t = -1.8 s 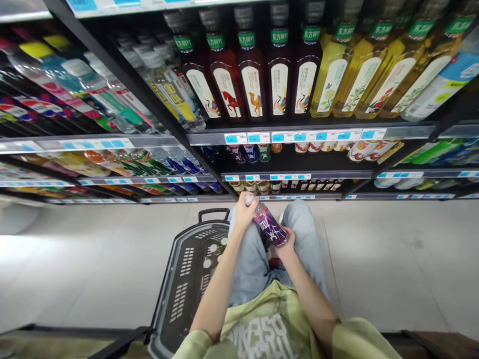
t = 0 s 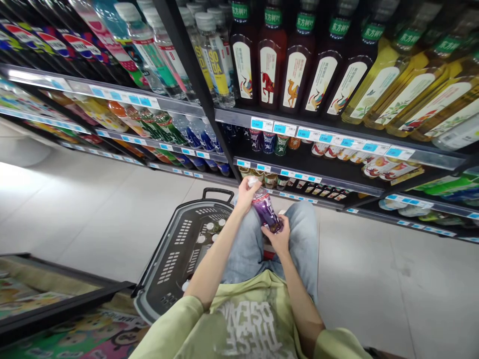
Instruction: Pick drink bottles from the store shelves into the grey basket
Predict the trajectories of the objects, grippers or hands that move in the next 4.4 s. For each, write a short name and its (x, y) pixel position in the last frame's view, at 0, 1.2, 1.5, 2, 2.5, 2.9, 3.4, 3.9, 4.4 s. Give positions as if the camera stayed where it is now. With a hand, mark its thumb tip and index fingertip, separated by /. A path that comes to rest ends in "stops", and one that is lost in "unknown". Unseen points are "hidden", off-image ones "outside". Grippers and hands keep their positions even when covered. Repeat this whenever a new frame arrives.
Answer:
purple drink bottle with white cap: (264, 207) (263, 214) (263, 214) (261, 212) (264, 211) (257, 219) (252, 238) (199, 248) (169, 271)
left hand: (261, 182)/(255, 180) (258, 185)/(253, 182) (257, 185)/(252, 182) (256, 184)/(252, 180) (260, 184)/(254, 181) (252, 195)/(248, 191) (222, 232)/(223, 232) (160, 254)/(160, 260) (164, 263)/(158, 270)
right hand: (263, 227)/(276, 217) (273, 219)/(264, 225) (273, 219)/(266, 220) (260, 231)/(270, 218) (265, 226)/(275, 218) (268, 231)/(273, 224) (279, 222)/(271, 226) (257, 236)/(260, 236) (255, 234)/(260, 237)

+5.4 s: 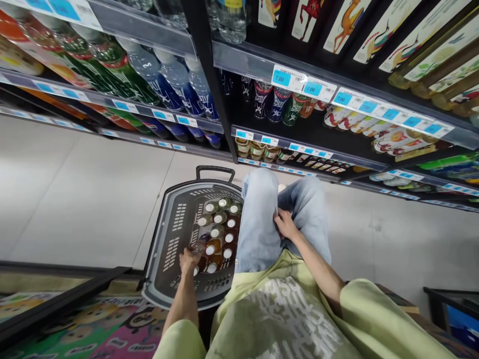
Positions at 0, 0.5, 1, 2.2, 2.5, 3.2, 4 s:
purple drink bottle with white cap: (198, 249) (197, 246) hidden hidden hidden hidden (203, 270)
purple drink bottle with white cap: (261, 101) (261, 101) (261, 101) (261, 101) (260, 105) (272, 145) (288, 192)
right hand: (273, 213)/(273, 219) (272, 213)/(273, 218) (273, 213)/(271, 219) (273, 211)/(271, 215) (272, 211)/(271, 215) (271, 207)/(271, 213) (299, 199)/(287, 201)

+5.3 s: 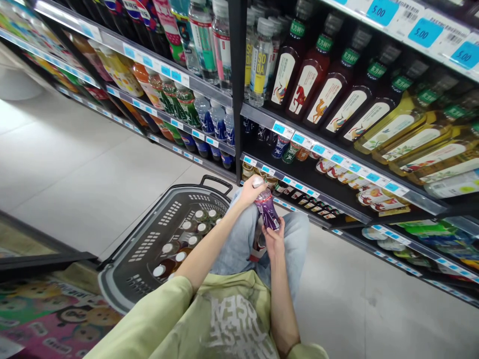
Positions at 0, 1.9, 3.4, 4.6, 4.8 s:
purple drink bottle with white cap: (266, 207) (264, 208) (269, 211) (254, 218) (240, 219)
left hand: (267, 184)/(262, 184) (264, 181)/(258, 182) (268, 185)/(263, 183) (234, 205)/(233, 206) (216, 206)/(215, 208)

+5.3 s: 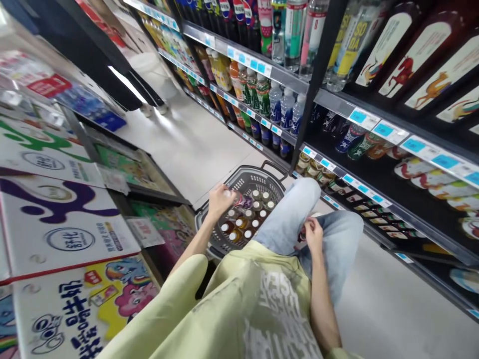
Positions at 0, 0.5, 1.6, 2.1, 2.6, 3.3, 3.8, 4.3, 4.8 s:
blue drink bottle with white cap: (349, 139) (349, 139) (349, 139) (349, 139) (349, 139) (349, 139) (349, 139) (345, 138) (358, 168)
left hand: (233, 192)/(230, 193) (234, 191)/(232, 190) (246, 206)/(244, 204) (246, 206)/(245, 205) unknown
right hand: (305, 221)/(305, 220) (304, 222)/(303, 220) (300, 215)/(298, 215) (300, 218)/(296, 214) (301, 219)/(297, 214) (318, 209)/(320, 200) (346, 134)/(350, 125) (342, 124)/(356, 119) (380, 168)/(381, 181)

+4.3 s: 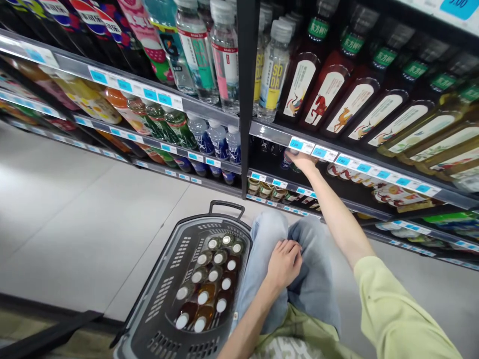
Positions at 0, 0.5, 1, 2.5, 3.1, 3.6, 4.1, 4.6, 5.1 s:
blue drink bottle with white cap: (289, 159) (310, 184) (316, 236) (318, 241) (324, 242) stops
left hand: (297, 252)/(302, 253) (304, 252)/(306, 238) (307, 246)/(299, 225) (302, 238)/(301, 235) (311, 260)/(314, 236) (316, 252)/(312, 232) unknown
right hand: (284, 149)/(293, 142) (331, 186)/(333, 194) (348, 234)/(346, 239) (344, 233)/(346, 233) (355, 239)/(353, 235) (356, 237)/(356, 238) stops

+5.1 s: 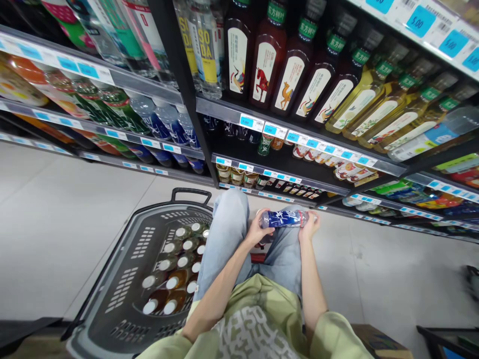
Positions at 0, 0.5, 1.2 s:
blue drink bottle with white cap: (285, 218) (286, 221) (282, 246)
right hand: (310, 211)/(311, 213) (309, 210)/(310, 212) (292, 225)/(298, 220)

